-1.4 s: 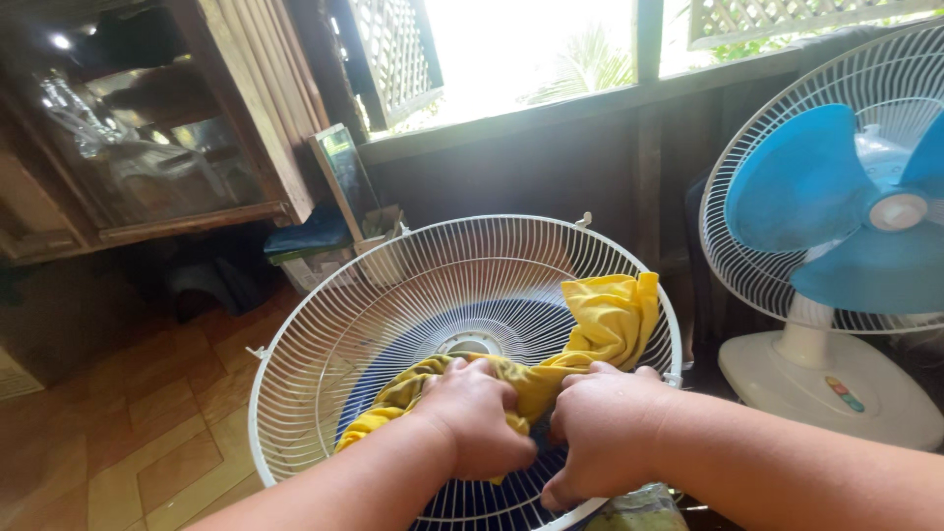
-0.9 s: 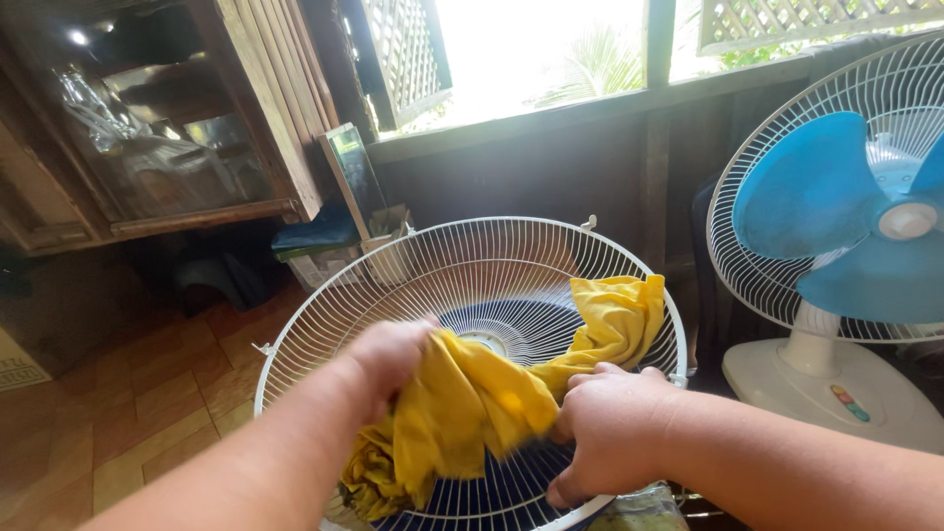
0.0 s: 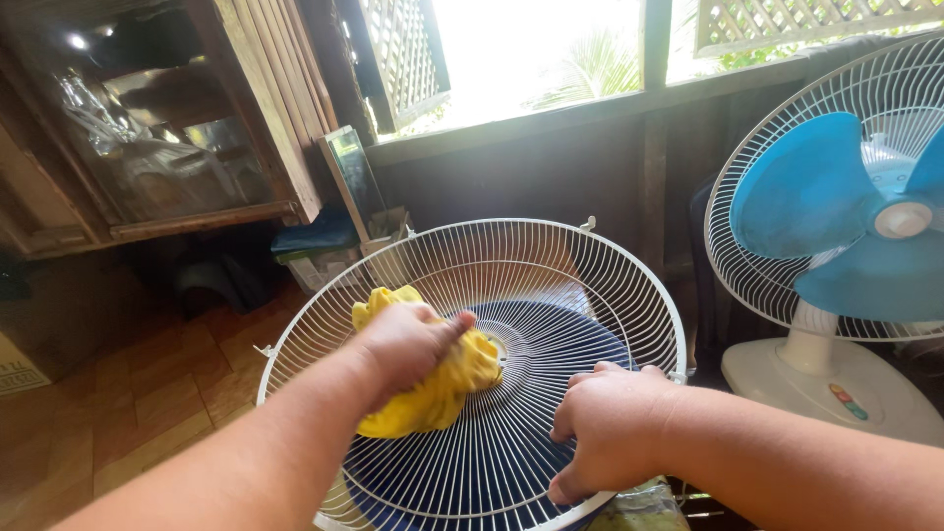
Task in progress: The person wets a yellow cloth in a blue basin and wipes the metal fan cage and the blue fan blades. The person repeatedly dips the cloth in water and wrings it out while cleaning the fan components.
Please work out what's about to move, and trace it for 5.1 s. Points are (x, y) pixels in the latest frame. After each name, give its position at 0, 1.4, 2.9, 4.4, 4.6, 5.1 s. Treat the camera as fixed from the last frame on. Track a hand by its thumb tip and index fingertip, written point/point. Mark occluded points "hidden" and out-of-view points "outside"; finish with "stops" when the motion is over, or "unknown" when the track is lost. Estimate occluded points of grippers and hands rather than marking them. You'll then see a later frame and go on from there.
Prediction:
yellow cloth: (435, 381) (431, 365) (447, 398) (448, 380) (480, 390) (431, 386)
left hand: (470, 318)/(449, 340) (493, 429)/(516, 423) (449, 367)/(472, 358) (548, 448)/(550, 402) (581, 490)/(622, 454) (499, 441)/(525, 413)
right hand: (556, 507)/(565, 445) (576, 480)/(595, 443) (571, 485)/(600, 448) (596, 371)/(601, 380) (610, 389)/(604, 388) (608, 390)/(602, 398)

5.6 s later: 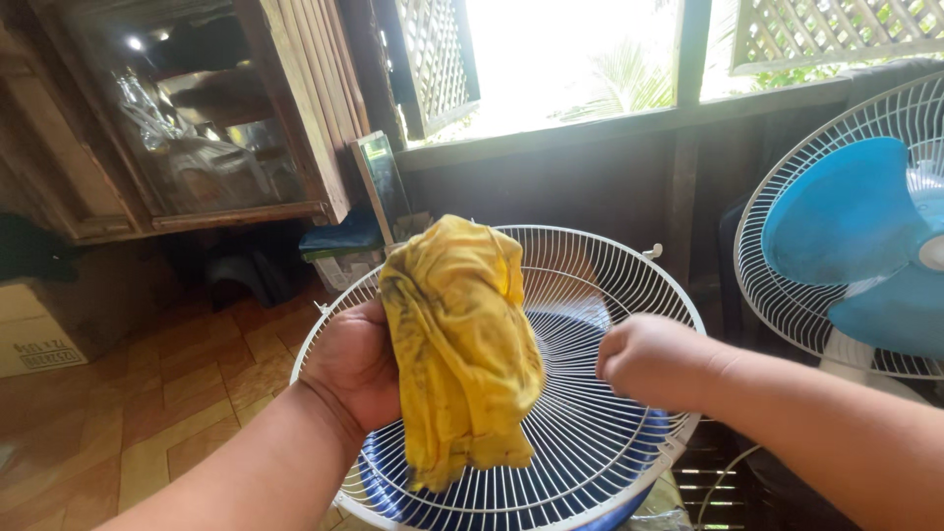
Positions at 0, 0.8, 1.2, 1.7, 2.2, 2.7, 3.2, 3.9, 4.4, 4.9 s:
yellow cloth: (460, 351) (504, 368) (485, 338) (495, 364) (543, 368) (579, 369) (553, 393) (563, 389) (619, 351) (591, 372)
white wire fan cage cover: (509, 372) (509, 372) (509, 372) (509, 372) (493, 382) (529, 368) (518, 366) (551, 358) (564, 342) (562, 345)
left hand: (413, 277)/(469, 273) (489, 320)/(464, 289) (406, 241)/(481, 244) (349, 265)/(436, 300) (315, 400)/(303, 397) (373, 466)/(353, 423) (362, 445)/(362, 420) (388, 442)/(381, 412) (413, 460)/(395, 420) (403, 453)/(368, 413)
right hand: (606, 373)/(595, 386) (566, 195)/(532, 221) (545, 190)/(534, 217) (560, 182)/(528, 213) (484, 251)/(474, 260) (470, 448)/(447, 412) (435, 494)/(406, 471) (437, 506)/(409, 467) (496, 423)/(492, 372) (469, 498)/(439, 450)

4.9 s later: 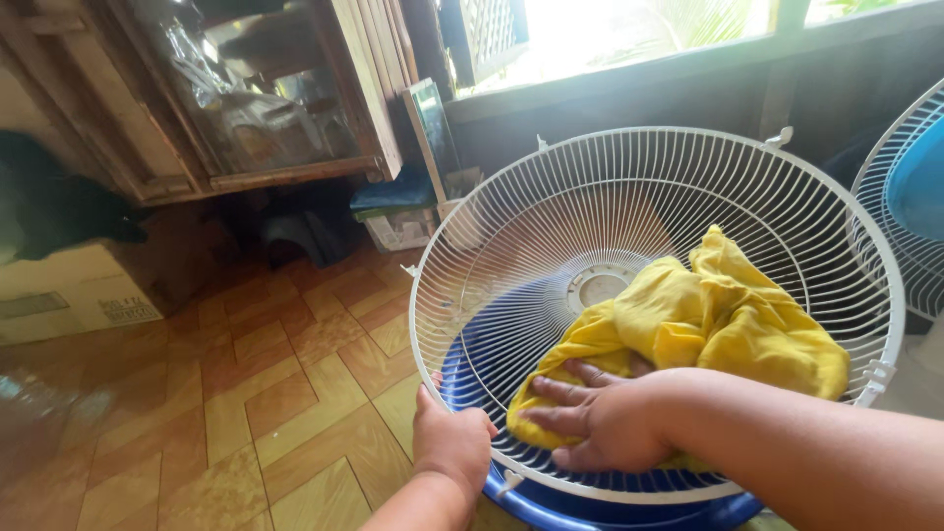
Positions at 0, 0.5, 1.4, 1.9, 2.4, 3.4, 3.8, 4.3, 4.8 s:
yellow cloth: (693, 336) (690, 345) (599, 360) (642, 345) (629, 324) (636, 344) (647, 339) (644, 332) (624, 349)
white wire fan cage cover: (649, 307) (618, 345) (633, 348) (617, 344) (606, 326) (608, 337) (605, 337) (611, 338) (626, 346)
left hand: (480, 417)/(439, 376) (430, 335)/(422, 355) (441, 379)/(449, 380) (446, 393)/(441, 364) (453, 389)/(440, 360) (433, 372)/(445, 351) (436, 373)/(441, 353) (446, 379)/(448, 361) (433, 336)/(442, 317)
right hand: (558, 466)/(518, 414) (600, 444)/(562, 427) (467, 444)/(460, 403) (520, 414)/(518, 368) (513, 389)/(511, 346) (503, 406)/(475, 395) (513, 392)/(520, 375) (525, 376)/(530, 366) (511, 435)/(493, 423)

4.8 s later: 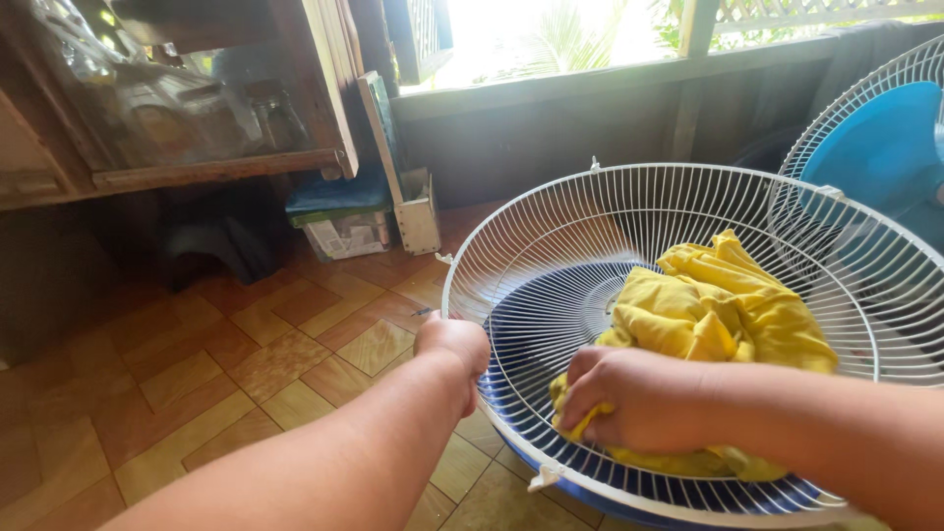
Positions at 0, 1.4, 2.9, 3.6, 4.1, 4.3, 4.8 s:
yellow cloth: (708, 332) (681, 319) (683, 332) (697, 314) (690, 337) (705, 310) (685, 335)
white wire fan cage cover: (686, 332) (660, 317) (663, 333) (680, 328) (682, 327) (681, 328) (672, 329)
left hand: (468, 340)/(469, 319) (484, 363)/(458, 333) (479, 333)/(480, 330) (476, 349)/(478, 340) (482, 353)/(488, 344) (489, 358)/(489, 346) (488, 360)/(484, 345)
right hand: (589, 440)/(563, 429) (537, 396)/(539, 380) (589, 406)/(562, 396) (639, 387)/(592, 377) (574, 425)/(530, 408) (627, 389)/(590, 378) (532, 411)/(498, 378)

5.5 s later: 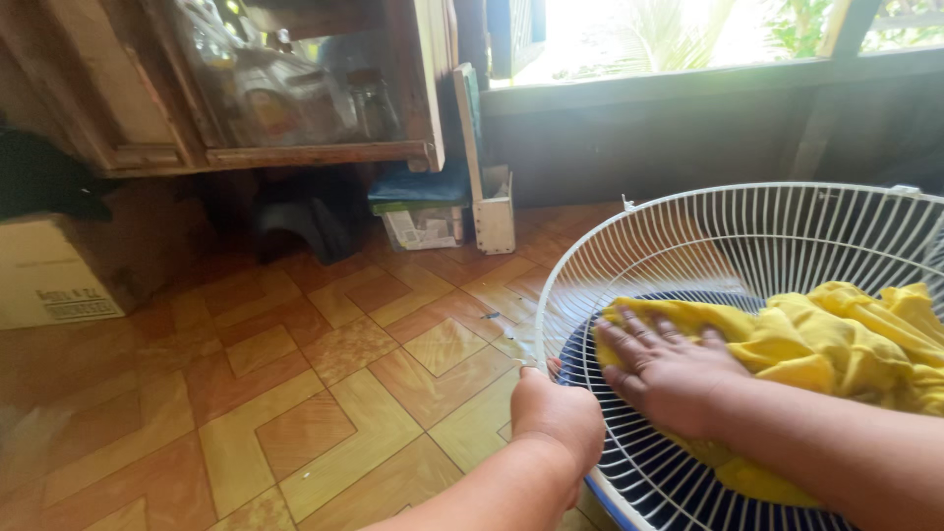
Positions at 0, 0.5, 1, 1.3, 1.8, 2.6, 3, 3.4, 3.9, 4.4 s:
yellow cloth: (797, 354) (790, 340) (805, 338) (844, 364) (877, 403) (922, 218) (901, 249) (897, 384) (787, 480) (772, 507)
white wire fan cage cover: (760, 354) (755, 340) (773, 338) (800, 357) (819, 374) (555, 309) (442, 341) (419, 361) (428, 361) (436, 353)
left hand: (575, 392)/(566, 369) (577, 392)/(569, 374) (576, 399)/(561, 379) (566, 400)/(558, 374) (557, 368)/(571, 356) (380, 343)/(386, 323) (328, 427)/(317, 420) (359, 430)/(340, 431) (433, 406)/(396, 410) (614, 395)/(547, 368)
right hand: (606, 373)/(596, 321) (595, 355)/(591, 303) (616, 381)/(593, 331) (652, 441)/(599, 380) (842, 513)/(714, 376) outside outside outside/(870, 248) outside/(759, 435) outside

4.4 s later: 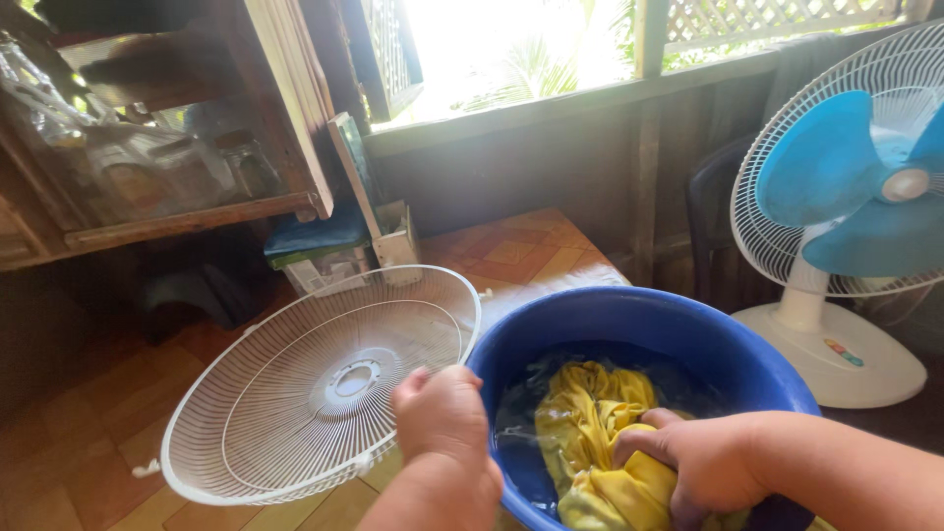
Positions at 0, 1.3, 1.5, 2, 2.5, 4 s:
yellow cloth: (602, 442) (639, 495) (675, 463) (676, 457) (618, 440) (628, 372)
left hand: (471, 380)/(425, 369) (577, 366)/(617, 386) (626, 353)/(676, 377) (646, 353)/(689, 377) (636, 493)/(611, 418) (572, 337)/(656, 352)
right hand: outside/(616, 467) (569, 380)/(587, 397) (597, 344)/(609, 380) (620, 345)/(632, 371) (654, 519)/(637, 427) (634, 355)/(610, 292)

